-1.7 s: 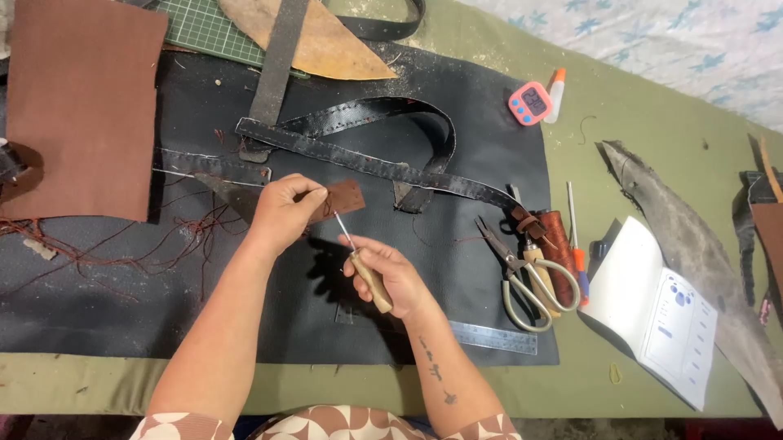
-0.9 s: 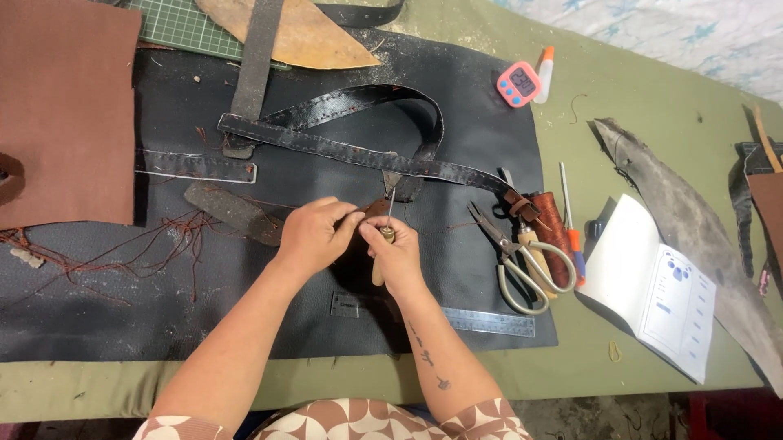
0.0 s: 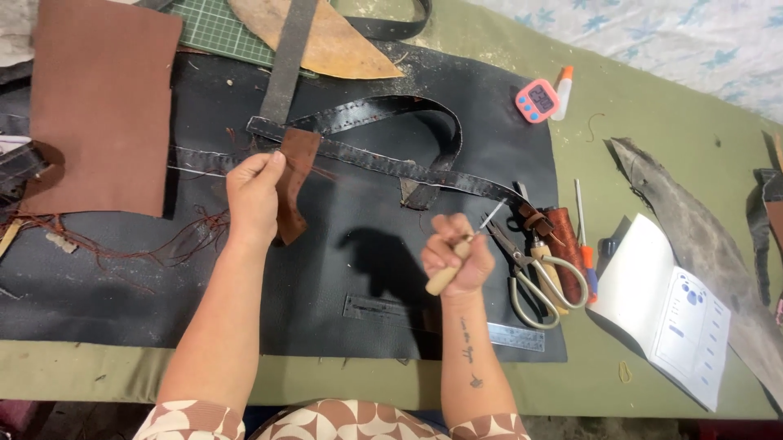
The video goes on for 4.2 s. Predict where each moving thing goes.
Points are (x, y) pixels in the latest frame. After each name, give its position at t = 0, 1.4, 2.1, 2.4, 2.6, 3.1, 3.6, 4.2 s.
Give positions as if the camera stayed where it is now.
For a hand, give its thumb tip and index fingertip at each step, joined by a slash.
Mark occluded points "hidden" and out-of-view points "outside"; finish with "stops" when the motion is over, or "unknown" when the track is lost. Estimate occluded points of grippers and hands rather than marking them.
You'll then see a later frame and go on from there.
wooden-handled awl: (458, 254) (459, 284) (386, 253) (398, 253) (401, 254) (422, 237) (373, 258) (361, 243)
brown leather strap: (291, 202) (332, 223) (355, 250) (369, 262) (377, 269) (369, 242) (369, 246) (383, 235)
reddish-brown stitching thread: (328, 176) (347, 197) (443, 240) stops
left hand: (280, 156)/(290, 161) (334, 188)/(340, 187) (342, 203)/(350, 161) (350, 218)/(371, 198) (355, 222)/(365, 213) (322, 194)/(329, 186) (329, 204)/(340, 194) (329, 200)/(340, 194)
right hand: (476, 237)/(461, 225) (438, 261)/(444, 229) (373, 222)/(371, 221) (372, 226)/(371, 219) (377, 230)/(372, 221) (438, 199)/(418, 194) (363, 247)/(362, 227) (358, 243)/(351, 217)

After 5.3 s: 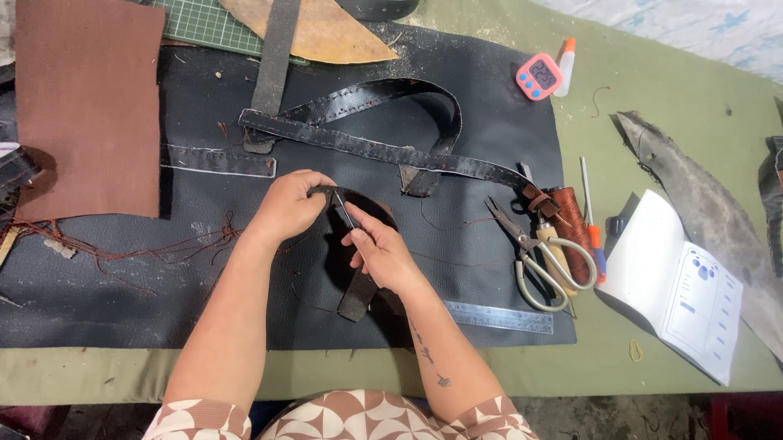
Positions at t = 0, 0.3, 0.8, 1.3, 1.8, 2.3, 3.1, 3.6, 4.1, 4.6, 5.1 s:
wooden-handled awl: (358, 232) (359, 233) (357, 233) (356, 236) (355, 234) (356, 231) (362, 252) (364, 252) stops
brown leather strap: (383, 222) (385, 224) (386, 223) (385, 223) (385, 221) (387, 219) (387, 220) (392, 217) (397, 220) (399, 220) (408, 227)
left hand: (320, 195)/(336, 188) (320, 196)/(336, 189) (328, 193)/(338, 188) (328, 200)/(337, 188) (327, 200)/(337, 190) (337, 188)/(342, 187) (343, 190)/(345, 195) (346, 191)/(346, 199) (347, 194)/(348, 200) (346, 195)/(349, 201) (351, 199)/(355, 206)

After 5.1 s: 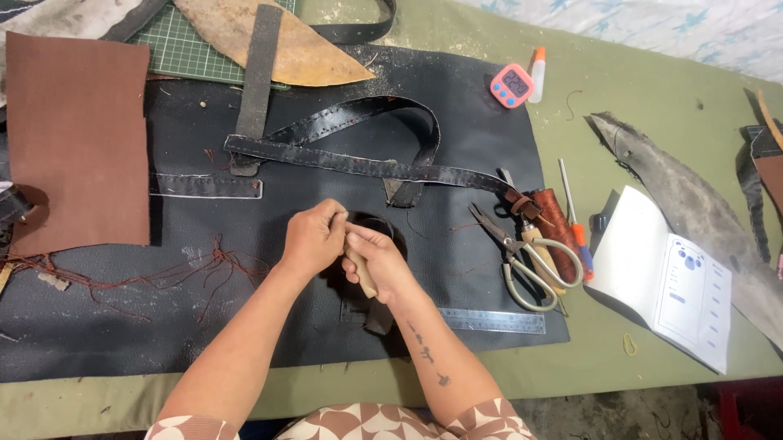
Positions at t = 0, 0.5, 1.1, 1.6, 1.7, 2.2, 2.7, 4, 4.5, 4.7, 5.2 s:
wooden-handled awl: (357, 260) (352, 247) (354, 249) (352, 247) (352, 248) (351, 249) (356, 253) (361, 239) stops
left hand: (339, 215)/(343, 222) (325, 211)/(318, 179) (363, 233)/(369, 202) (318, 238)/(336, 222) (318, 245)/(339, 230) (410, 297)/(452, 283) (349, 203)/(342, 190) (339, 216)/(346, 213) (346, 212)/(349, 215) (347, 218)/(349, 223) (340, 207)/(351, 206)
right hand: (349, 237)/(338, 221) (347, 231)/(336, 212) (350, 233)/(338, 213) (348, 233)/(336, 215) (348, 234)/(337, 214) (347, 234)/(335, 215) (351, 226)/(341, 213) (357, 228)/(352, 217) (362, 228)/(358, 216) (363, 229)/(360, 213) (359, 231)/(354, 218)

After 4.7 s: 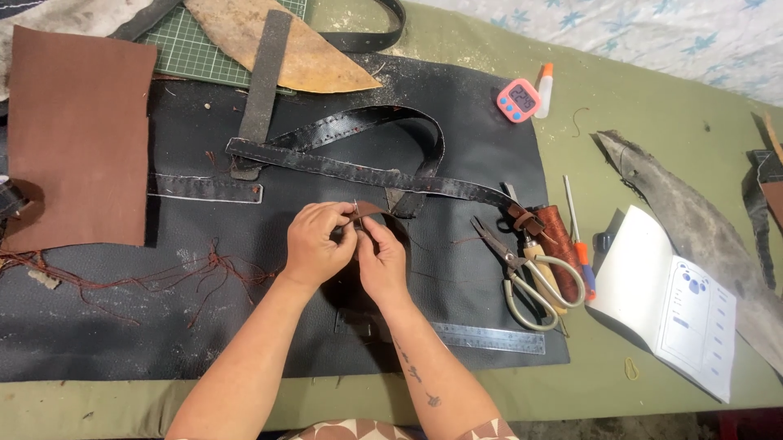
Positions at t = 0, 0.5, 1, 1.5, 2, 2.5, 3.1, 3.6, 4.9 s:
wooden-handled awl: (363, 242) (363, 241) (346, 259) (365, 237) (367, 237) (362, 242) (357, 244) (356, 245) (358, 258)
brown leather strap: (403, 240) (399, 234) (363, 247) (381, 226) (387, 222) (391, 230) (390, 231) (402, 241) (392, 232)
reddish-brown stitching thread: hidden hidden hidden (277, 269) (134, 135) stops
left hand: (345, 220)/(347, 225) (339, 209)/(350, 209) (299, 254)/(300, 254) (226, 261)/(229, 265) (44, 125)/(52, 139) (339, 229)/(338, 223) (335, 215)/(337, 218) (336, 227)/(338, 219) (351, 227)/(343, 212)
right hand: (361, 232)/(359, 216) (358, 235)/(353, 221) (333, 252)/(325, 239) (359, 232)/(355, 212) (363, 230)/(361, 213) (362, 232)/(350, 221) (351, 237)/(345, 223) stops

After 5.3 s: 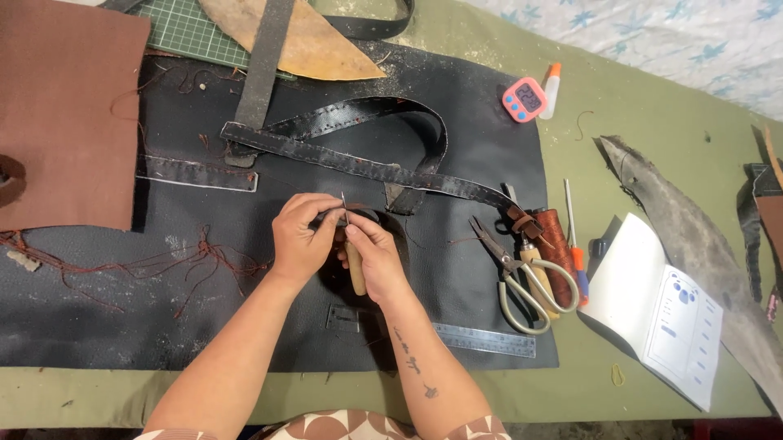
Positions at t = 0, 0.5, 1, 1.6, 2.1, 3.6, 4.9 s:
wooden-handled awl: (354, 254) (356, 254) (357, 236) (357, 257) (356, 253) (351, 257) (358, 259)
brown leather strap: (394, 231) (400, 236) (386, 222) (388, 220) (388, 222) (388, 228) (376, 213)
left hand: (341, 208)/(341, 206) (340, 213)/(337, 217) (331, 203)/(332, 211) (343, 208)/(343, 202) (329, 201)/(335, 201) (327, 209)/(333, 206) (305, 184)/(302, 173)
right hand: (349, 227)/(341, 212) (352, 232)/(345, 217) (354, 230)/(350, 212) (348, 232)/(346, 213) (345, 236)/(342, 217) (343, 245)/(335, 222) (351, 235)/(341, 217)

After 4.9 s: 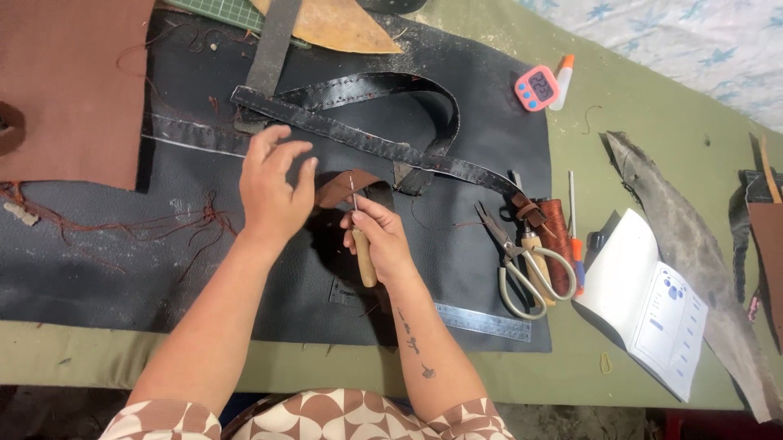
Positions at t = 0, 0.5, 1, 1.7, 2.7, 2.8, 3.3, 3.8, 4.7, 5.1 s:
brown leather strap: (382, 196) (392, 198) (396, 209) (404, 214) (402, 218) (404, 219) (393, 208) (393, 214) (398, 208) (400, 214)
left hand: (314, 160)/(311, 149) (358, 197)/(356, 180) (349, 186)/(353, 185) (350, 193)/(347, 193) (352, 210)/(356, 187) (351, 213)/(360, 185) (332, 195)/(330, 206) (319, 172)/(318, 183) (330, 199)/(332, 150) (357, 204)/(364, 179)
right hand: (355, 216)/(345, 198) (360, 212)/(352, 192) (354, 219)/(345, 197) (354, 225)/(342, 202) (356, 218)/(352, 198) (357, 218)/(352, 199) (358, 218)/(352, 201) (345, 228)/(336, 211) (361, 216)/(353, 196) (356, 222)/(347, 202)

